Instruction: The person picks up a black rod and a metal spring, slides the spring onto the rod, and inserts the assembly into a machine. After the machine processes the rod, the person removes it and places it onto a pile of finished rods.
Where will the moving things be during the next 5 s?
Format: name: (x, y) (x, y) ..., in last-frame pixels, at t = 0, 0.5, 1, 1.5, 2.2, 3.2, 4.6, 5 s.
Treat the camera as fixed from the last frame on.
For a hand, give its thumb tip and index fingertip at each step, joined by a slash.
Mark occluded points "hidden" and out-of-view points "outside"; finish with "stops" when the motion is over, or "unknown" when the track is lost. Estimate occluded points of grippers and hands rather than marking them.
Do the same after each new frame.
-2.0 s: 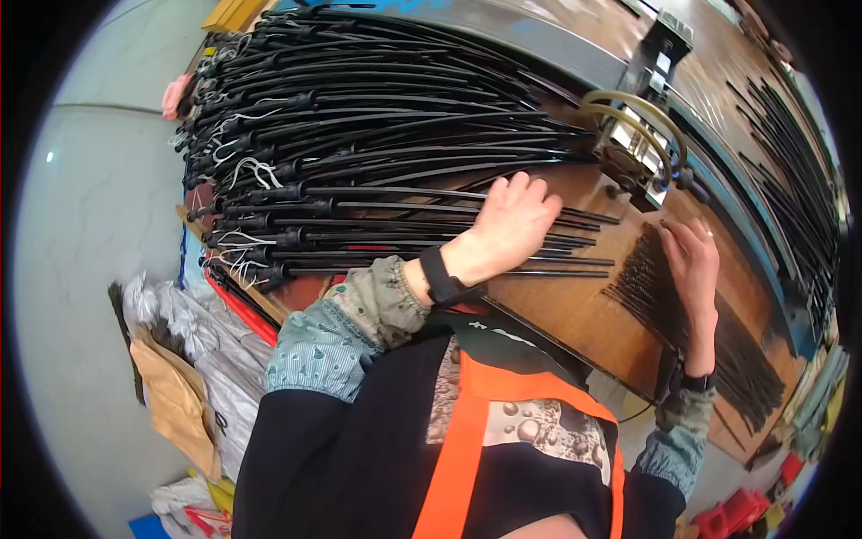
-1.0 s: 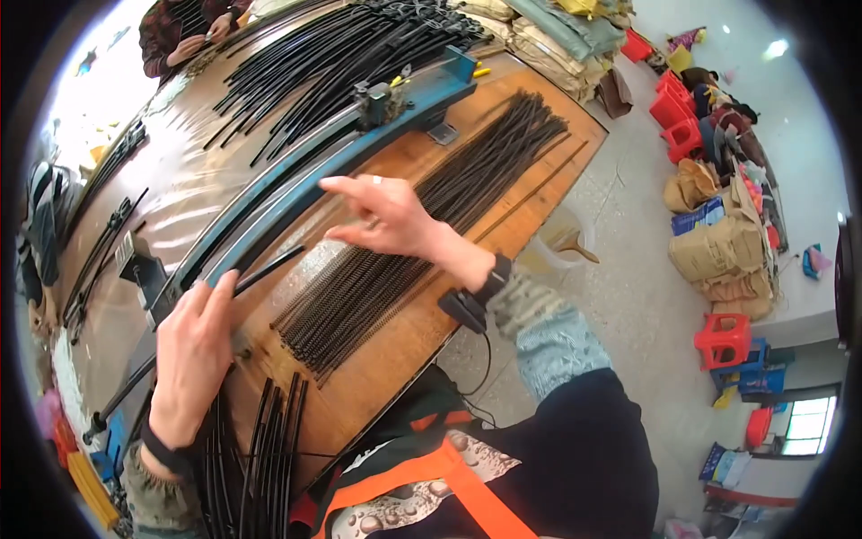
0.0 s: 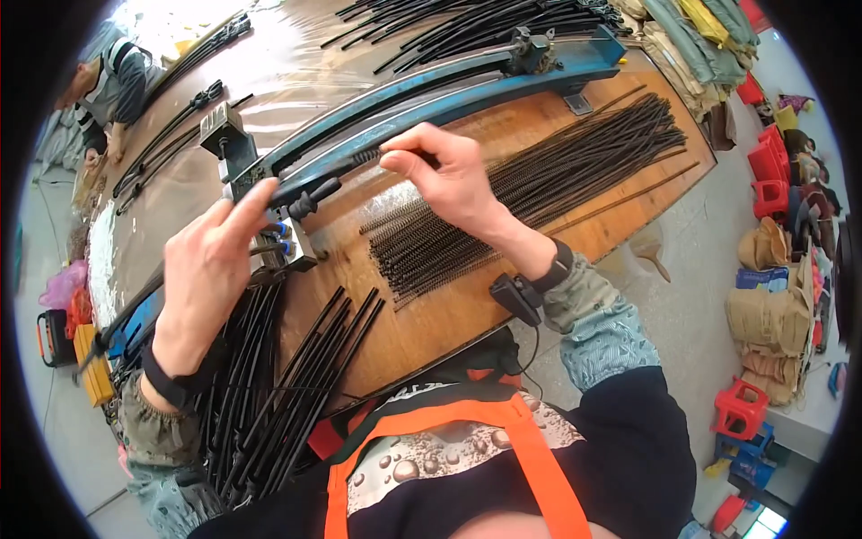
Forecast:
black rod with fittings: (215, 232) (202, 269) (120, 286) (129, 333) (189, 233) (191, 229) (162, 194) (162, 194)
long metal spring: (431, 152) (393, 173) (247, 66) (180, 120) (345, 119) hidden hidden hidden
left hand: (256, 224)/(277, 184) (218, 274)/(218, 235) (122, 267)/(114, 238) (124, 314)/(112, 295) (223, 206)/(216, 205) (221, 199)/(218, 205) (168, 331)/(164, 323) (168, 338)/(167, 326)
right hand: (387, 166)/(385, 156) (364, 194)/(351, 172) (268, 146)/(265, 142) (204, 183)/(205, 179) (398, 86)/(404, 84) (376, 173)/(355, 155) (390, 231)/(384, 226) (387, 227)/(388, 216)

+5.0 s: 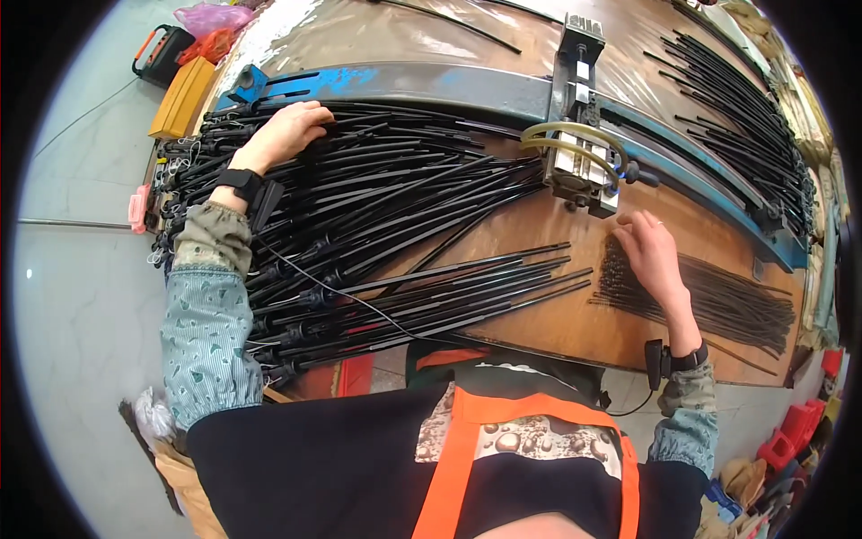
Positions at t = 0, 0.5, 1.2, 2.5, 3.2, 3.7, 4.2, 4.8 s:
black rod with fittings: (310, 124) (344, 171) (288, 143) (221, 171) (208, 152) (245, 126) (236, 131) (356, 124)
left hand: (318, 131)/(327, 120) (394, 175)/(421, 153) (364, 128)/(388, 101) (262, 133)/(277, 109) (245, 121)/(255, 95) (300, 106)/(326, 80) (305, 96)/(324, 65) (399, 125)/(462, 103)
right hand: (618, 232)/(622, 225) (613, 247)/(616, 240) (629, 240)/(631, 238) (631, 239)/(632, 239) (630, 239)/(633, 238) (630, 242)/(632, 240) (629, 245)/(631, 242) (631, 245)/(633, 234)

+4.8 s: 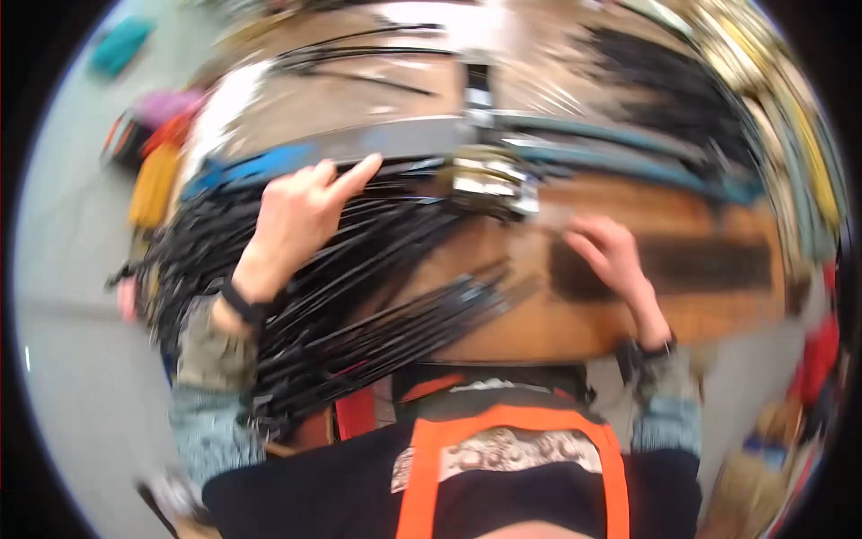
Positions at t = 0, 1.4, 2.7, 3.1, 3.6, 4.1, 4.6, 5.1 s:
black rod with fittings: (296, 195) (510, 107) (381, 123) (371, 157) (261, 122) (237, 180) (326, 139) (350, 127)
long metal spring: hidden (709, 224) (627, 190) (600, 183) (517, 33) (409, 29) (552, 122) (571, 123)
left hand: (332, 188)/(378, 157) (597, 152)/(617, 146) (467, 130)/(487, 115) (443, 161)/(461, 142) (315, 85)/(311, 70) (264, 143)/(260, 129) (383, 127)/(386, 115) (429, 122)/(420, 118)
right hand: (576, 240)/(576, 229) (694, 211)/(707, 196) (627, 190)/(626, 179) (590, 191)/(598, 167) (511, 112)/(510, 103) (433, 101)/(434, 96) (609, 126)/(609, 122) (618, 130)/(622, 133)

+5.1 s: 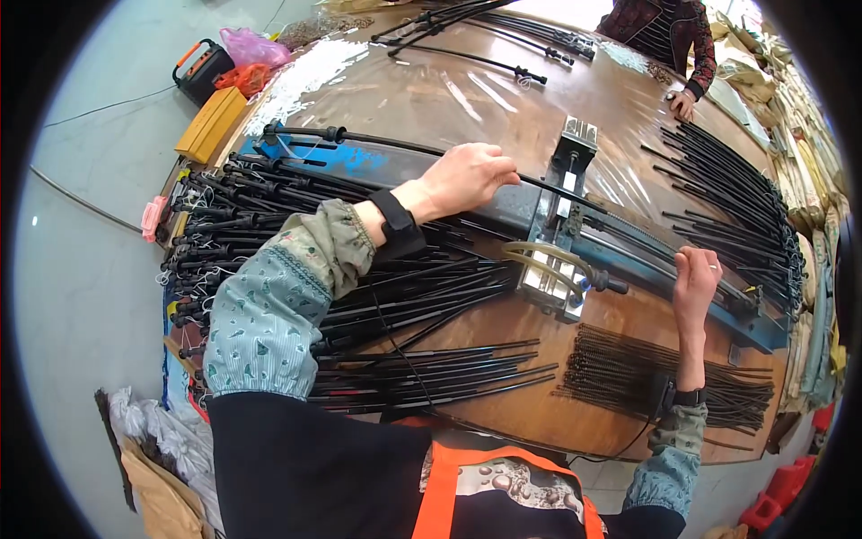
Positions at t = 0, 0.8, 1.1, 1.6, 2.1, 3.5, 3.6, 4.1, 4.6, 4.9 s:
black rod with fittings: (431, 151) (431, 159) (432, 147) (432, 100) stops
black rod with fittings: hidden hidden hidden hidden hidden (473, 337) (529, 316) (622, 265) (605, 244) (529, 205)
long metal spring: hidden hidden hidden hidden hidden (677, 385) (692, 386) (707, 380) (691, 355) (677, 328)
left hand: (513, 183)/(505, 175) (508, 180)/(494, 178) (511, 169)/(503, 164) (518, 348)/(515, 343) (535, 346)/(533, 339) (533, 349)/(558, 339) (564, 327)/(592, 324) (638, 289)/(665, 288) (625, 260)/(654, 260) (561, 225)/(597, 221)
right hand: (679, 252)/(681, 256) (611, 293)/(617, 277) (605, 296)/(609, 291) (589, 332)/(590, 328) (568, 293)/(570, 289) (589, 358)/(611, 331) (619, 354)/(655, 328) (692, 343)/(713, 324) (669, 323)/(689, 303) (660, 323)/(679, 302)

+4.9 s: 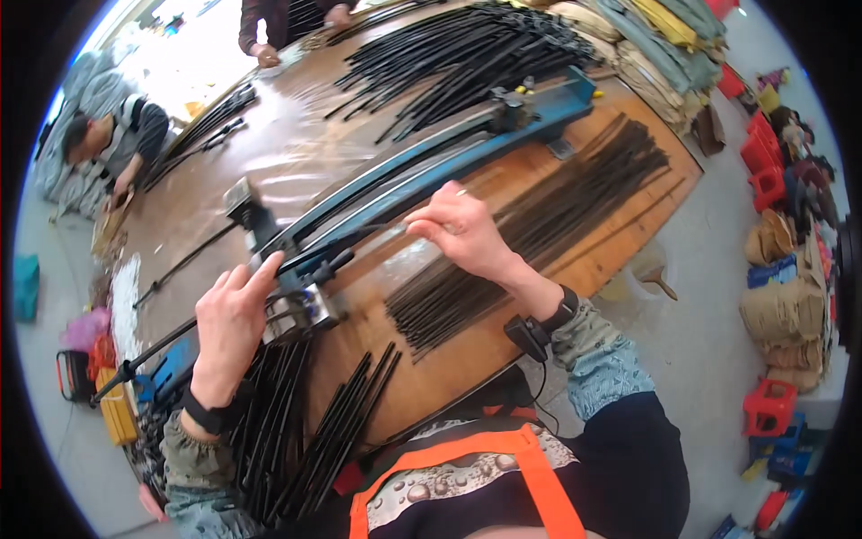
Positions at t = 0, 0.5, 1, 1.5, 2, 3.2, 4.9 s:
black rod with fittings: (222, 307) (239, 340) (167, 385) (163, 388) (226, 297) (223, 302) (172, 221)
long metal spring: (431, 220) (372, 255) (206, 182) (179, 223) (346, 198) hidden hidden
left hand: (258, 286)/(269, 255) (249, 332)/(252, 308) (150, 360)/(144, 353) (150, 365)/(141, 358) (234, 289)/(230, 287) (247, 273)/(242, 281) (361, 373)/(361, 347)
right hand: (414, 235)/(405, 205) (358, 260)/(333, 237) (240, 243)/(241, 238) (234, 273)/(237, 265) (384, 169)/(388, 168) (376, 253)/(361, 243) (419, 307)/(411, 305)

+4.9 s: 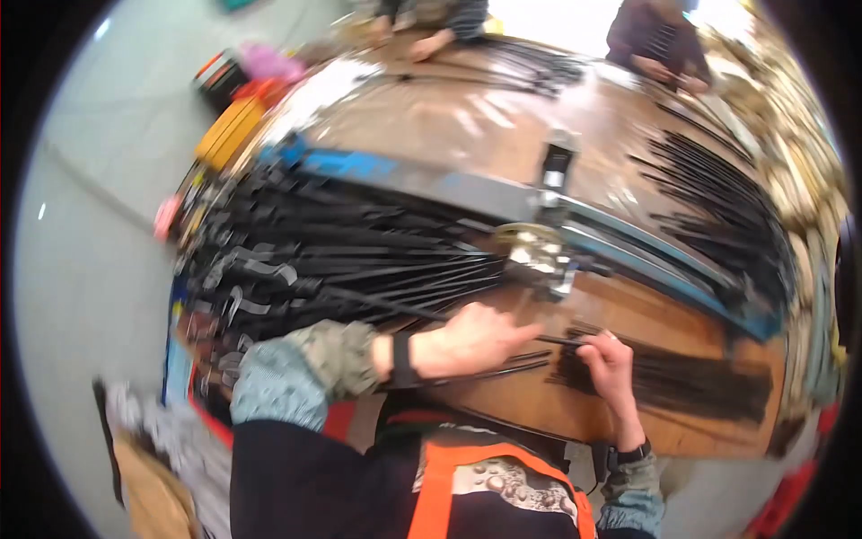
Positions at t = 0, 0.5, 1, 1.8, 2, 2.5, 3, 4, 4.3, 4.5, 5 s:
black rod with fittings: (424, 314) (574, 242) (581, 224) (499, 189) (425, 141) (328, 172) (394, 166) (448, 169) (455, 172) (456, 177) (442, 144)
long metal spring: (667, 364) (693, 358) (680, 333) (656, 272) (634, 176) (527, 117) (603, 215) (612, 222) hidden hidden hidden
left hand: (512, 345)/(532, 330) (598, 264)/(623, 262) (607, 242)/(631, 240) (515, 203)/(534, 189) (478, 145)/(477, 130) (373, 160)/(367, 150) (450, 178)/(449, 171) (516, 190)/(505, 188) (513, 187)/(503, 185) (517, 189)/(506, 187) (468, 173)/(468, 164)
right hand: (586, 347)/(583, 340) (669, 317)/(699, 295) (654, 299)/(680, 277) (647, 275)/(656, 257) (623, 241)/(629, 228) (523, 178)/(526, 174) (641, 232)/(644, 232) (646, 259)/(650, 241) (610, 284)/(616, 263) (589, 282)/(596, 268) (563, 334)/(572, 326)

